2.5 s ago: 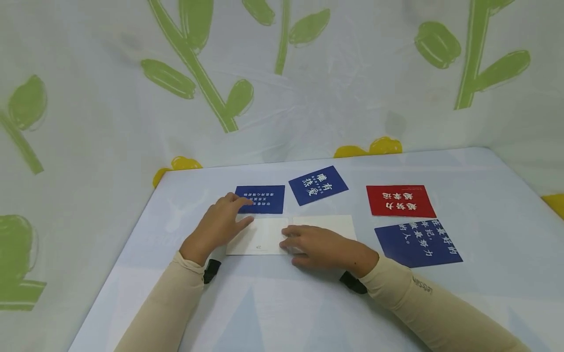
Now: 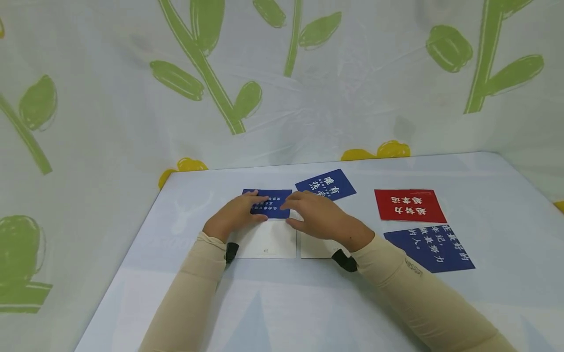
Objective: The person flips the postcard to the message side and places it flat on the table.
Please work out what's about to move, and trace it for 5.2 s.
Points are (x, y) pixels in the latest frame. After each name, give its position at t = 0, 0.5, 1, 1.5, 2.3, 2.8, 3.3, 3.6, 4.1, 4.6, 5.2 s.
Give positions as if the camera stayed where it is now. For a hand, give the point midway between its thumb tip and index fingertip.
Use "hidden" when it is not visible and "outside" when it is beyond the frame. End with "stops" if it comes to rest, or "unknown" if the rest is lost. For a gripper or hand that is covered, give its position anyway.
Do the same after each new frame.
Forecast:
blue postcard with small white text and white back: (267, 203) (268, 203) (267, 200) (269, 198) (272, 198) (273, 195) (274, 192) (273, 189) stops
right hand: (283, 219) (287, 214) (282, 212) (281, 208) (283, 210) (286, 202) (289, 193) (290, 190) (291, 185) (292, 182) (293, 180)

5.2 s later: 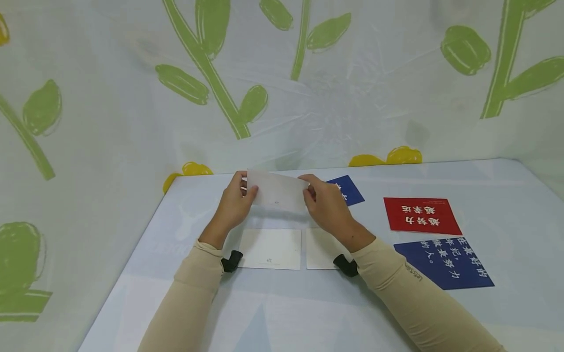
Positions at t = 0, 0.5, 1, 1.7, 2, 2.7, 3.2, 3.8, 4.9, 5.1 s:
blue postcard with small white text and white back: (277, 192) (276, 192) (271, 191) (271, 196) (273, 196) (273, 198) (273, 200) (275, 203) stops
blue postcard with four large characters and white back: (345, 191) (345, 191) (345, 191) (345, 191) (345, 191) (345, 191) (345, 191) (345, 191) (345, 191) (333, 198)
left hand: (253, 182) (251, 178) (247, 179) (245, 183) (247, 186) (248, 192) (249, 195) (251, 200) (256, 207) (255, 207)
right hand: (298, 186) (298, 186) (293, 191) (287, 215) (290, 216) (291, 217) (292, 220) (292, 221) (316, 212) (329, 213)

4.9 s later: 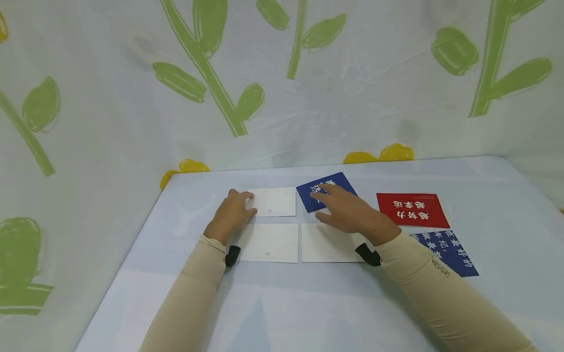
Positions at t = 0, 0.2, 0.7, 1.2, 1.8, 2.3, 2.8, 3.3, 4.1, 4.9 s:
blue postcard with four large characters and white back: (325, 192) (325, 193) (327, 193) (330, 193) (333, 195) stops
left hand: (253, 203) (252, 203) (252, 203) (285, 193) (315, 200) (318, 203) stops
right hand: (312, 208) (324, 208) (334, 213) (336, 216) (337, 218) (337, 219) (338, 216) (343, 210) stops

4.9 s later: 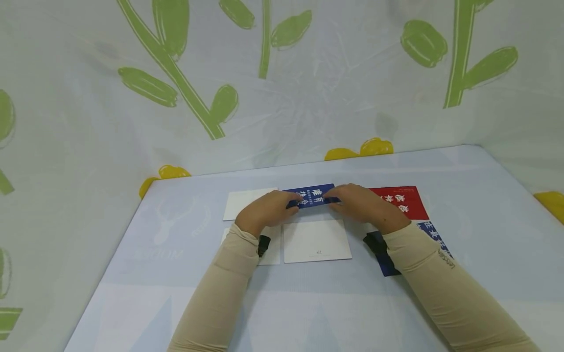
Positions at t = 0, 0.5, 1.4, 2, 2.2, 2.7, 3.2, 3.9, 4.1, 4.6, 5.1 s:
left hand: (300, 206) (290, 200) (288, 194) (288, 192) (288, 191) (289, 189) (288, 188) (288, 185) (288, 185) (289, 186) (290, 189)
right hand: (325, 205) (325, 201) (328, 194) (330, 191) (330, 190) (331, 188) (331, 186) stops

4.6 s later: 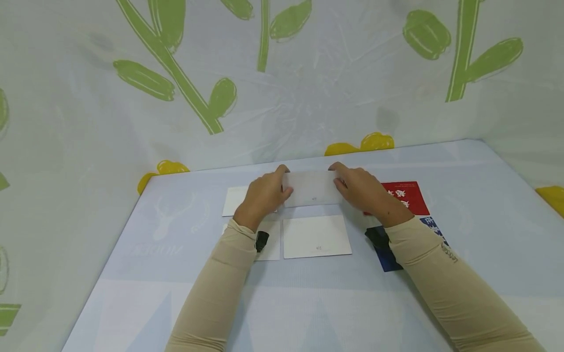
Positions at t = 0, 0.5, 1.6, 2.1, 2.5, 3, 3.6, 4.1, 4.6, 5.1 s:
left hand: (289, 182) (290, 185) (291, 186) (291, 187) (292, 189) (292, 191) (296, 197) (296, 201) stops
right hand: (329, 179) (329, 178) (329, 184) (329, 185) (329, 187) (327, 191) (328, 196) (327, 198) (340, 193) (371, 204)

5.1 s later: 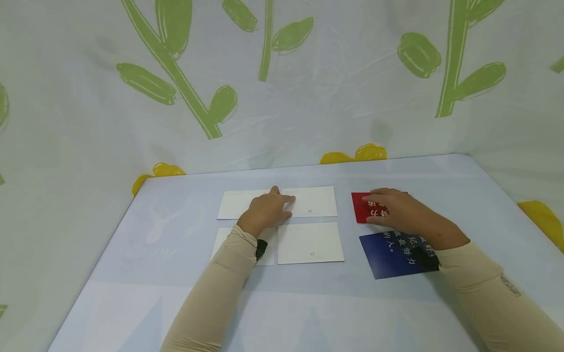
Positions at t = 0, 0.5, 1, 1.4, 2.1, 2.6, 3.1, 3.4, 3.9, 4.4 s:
left hand: (291, 207) (292, 207) (292, 206) (292, 206) (292, 207) (313, 203) (342, 214) (349, 217) stops
right hand: (365, 211) (374, 218) (372, 218) (367, 220) (365, 219) (366, 219) (366, 219) (366, 219) (366, 219) (376, 219)

